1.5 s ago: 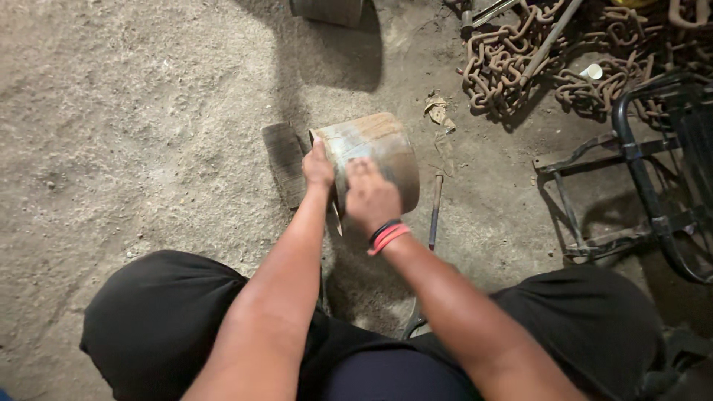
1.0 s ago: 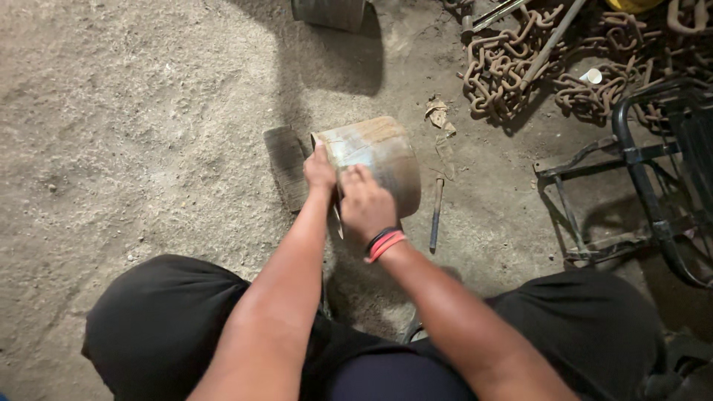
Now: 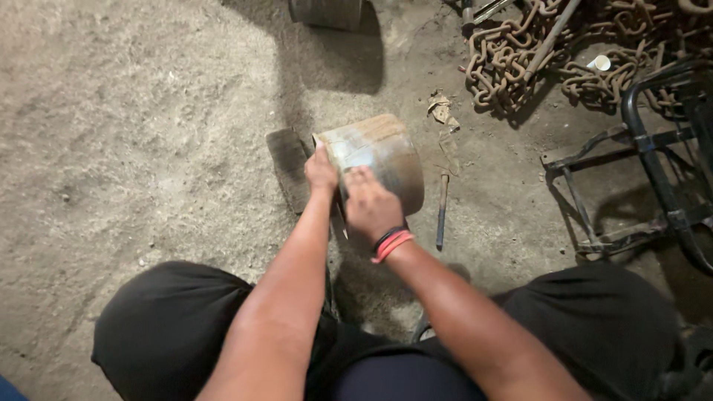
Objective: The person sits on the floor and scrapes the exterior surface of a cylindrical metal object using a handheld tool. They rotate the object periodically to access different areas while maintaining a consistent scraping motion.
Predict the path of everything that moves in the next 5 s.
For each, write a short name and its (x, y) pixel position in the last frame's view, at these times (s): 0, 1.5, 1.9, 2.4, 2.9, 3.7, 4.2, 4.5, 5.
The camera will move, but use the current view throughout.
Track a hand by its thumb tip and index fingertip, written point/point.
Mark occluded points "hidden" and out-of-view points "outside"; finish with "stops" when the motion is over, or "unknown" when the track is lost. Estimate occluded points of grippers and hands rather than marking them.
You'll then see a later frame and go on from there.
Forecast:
right hand: (354, 193)/(350, 173) (376, 182)/(372, 163) (359, 199)/(355, 180) (348, 201)/(349, 179) (360, 198)/(358, 179) (401, 166)/(397, 150) (388, 173)/(384, 154) (352, 199)/(350, 179) (359, 195)/(357, 176)

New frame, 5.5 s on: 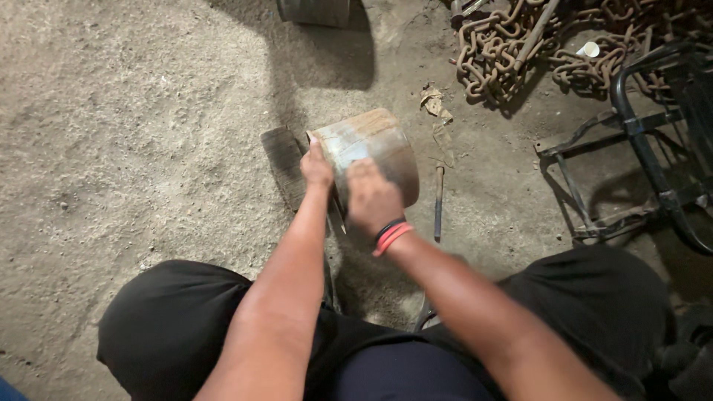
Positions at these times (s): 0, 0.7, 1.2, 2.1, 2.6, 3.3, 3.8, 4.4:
right hand: (358, 190)/(354, 171) (358, 186)/(353, 165) (351, 193)/(346, 172) (357, 191)/(352, 173) (367, 182)/(363, 162) (349, 193)/(344, 175) (345, 195)/(341, 178) (367, 180)/(362, 163)

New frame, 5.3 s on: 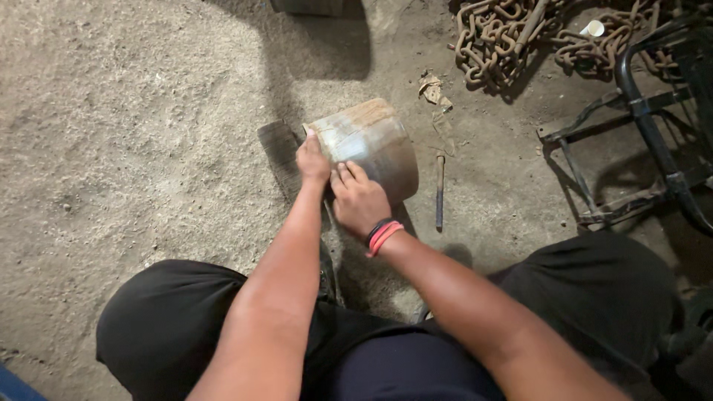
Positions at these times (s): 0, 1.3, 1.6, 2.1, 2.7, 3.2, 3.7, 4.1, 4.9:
rusty cylindrical metal pot: (364, 154) (358, 159) (364, 155) (365, 153) (364, 155) (364, 161) (371, 170) (369, 183) (356, 164)
left hand: (311, 132)/(322, 140) (309, 133)/(322, 139) (311, 132)/(320, 144) (312, 129)/(320, 144) (312, 129)/(321, 142) (316, 132)/(327, 148) (337, 162)/(339, 173) (335, 177)/(341, 188) (376, 155)/(369, 156)
right hand: (346, 190)/(341, 170) (384, 164)/(379, 138) (354, 190)/(348, 165) (354, 192)/(349, 168) (346, 199)/(341, 177) (388, 169)/(387, 144) (390, 178)/(393, 155) (388, 194)/(391, 171) (409, 174)/(409, 152)

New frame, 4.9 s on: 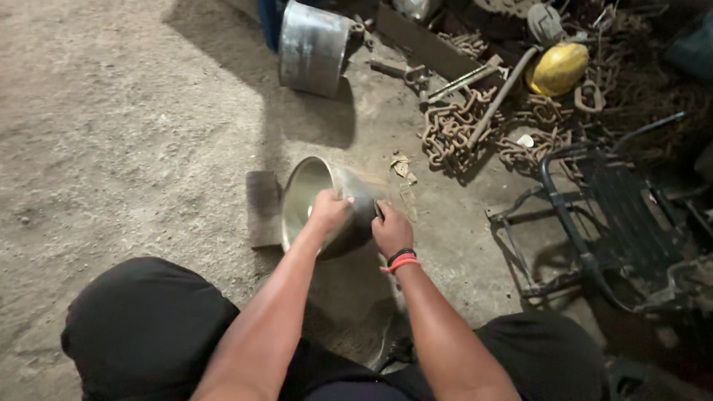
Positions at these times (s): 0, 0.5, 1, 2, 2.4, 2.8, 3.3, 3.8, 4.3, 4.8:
rusty cylindrical metal pot: (334, 207) (378, 222) (381, 213) (350, 213) (353, 215) (353, 214) (356, 221) (355, 226) stops
dark piece of sandpaper: (380, 211) (407, 227) (428, 239) (402, 186) (398, 172) (380, 186) (338, 219) (364, 210) (388, 201) hidden
left hand: (352, 201)/(345, 202) (387, 264)/(374, 257) (390, 254)/(388, 257) (322, 208)/(324, 220) (324, 211)/(329, 226) (326, 207)/(328, 213) (321, 200)/(328, 208) (320, 196)/(328, 212) (317, 199)/(323, 215) (317, 199)/(323, 215)
right hand: (379, 217)/(380, 200) (430, 230)/(427, 235) (439, 237)/(431, 238) (413, 182)/(409, 175) (406, 175)/(402, 168) (376, 193)/(377, 182) (339, 224)/(339, 205) (337, 217)/(339, 204) (393, 179)/(391, 175) (401, 174)/(403, 160)

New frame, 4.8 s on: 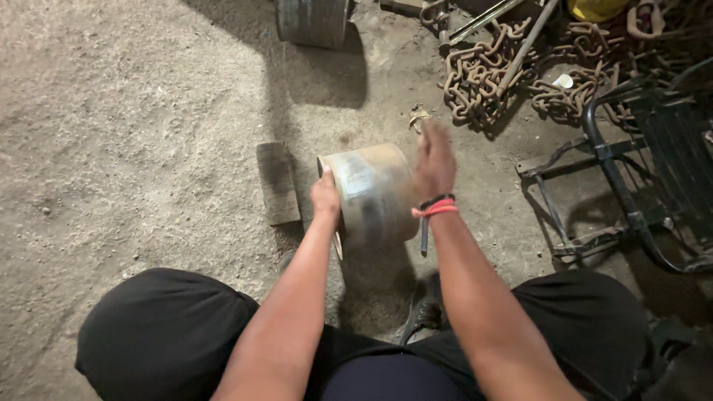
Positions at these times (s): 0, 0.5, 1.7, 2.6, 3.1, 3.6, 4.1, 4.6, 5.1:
left hand: (328, 167)/(335, 183) (331, 167)/(338, 184) (326, 165)/(340, 171) (324, 162)/(337, 170) (321, 162)/(338, 167) (324, 165)/(343, 168) (325, 165)/(343, 165) (333, 167)/(347, 168) (335, 176)/(350, 177)
right hand: (423, 139)/(425, 121) (400, 161)/(407, 135) (344, 204)/(340, 185) (357, 193)/(354, 186) (366, 187)/(366, 175) (341, 199)/(334, 176) (363, 227)/(346, 205) (348, 194)/(340, 176) (346, 176)/(337, 166)

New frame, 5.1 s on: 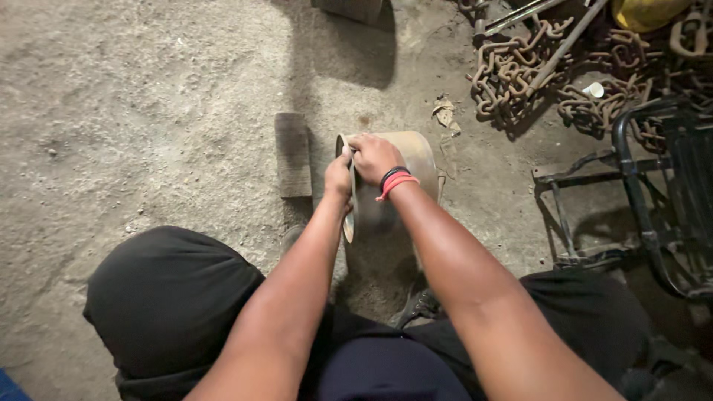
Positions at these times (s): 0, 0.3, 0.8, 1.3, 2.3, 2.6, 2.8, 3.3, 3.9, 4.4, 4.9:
dark piece of sandpaper: hidden hidden hidden hidden (378, 161) (379, 155) (378, 159) (372, 168) (361, 152) (366, 170) (365, 161)
left hand: (344, 153)/(358, 157) (337, 137)/(352, 143) (351, 145)/(364, 148) (344, 144)/(358, 149) (351, 146)/(356, 152) (349, 142)/(353, 151) (351, 144)/(355, 152) (345, 144)/(356, 156) (348, 147)/(361, 158) stops
right hand: (358, 155)/(349, 143) (364, 210)/(357, 183) (362, 156)/(357, 140) (357, 163)/(351, 144) (402, 141)/(395, 144) (385, 159)/(396, 158) (382, 168)/(394, 155) (368, 175)/(382, 169) (358, 141)/(368, 117) (361, 169)/(364, 147) (357, 166)/(359, 155)

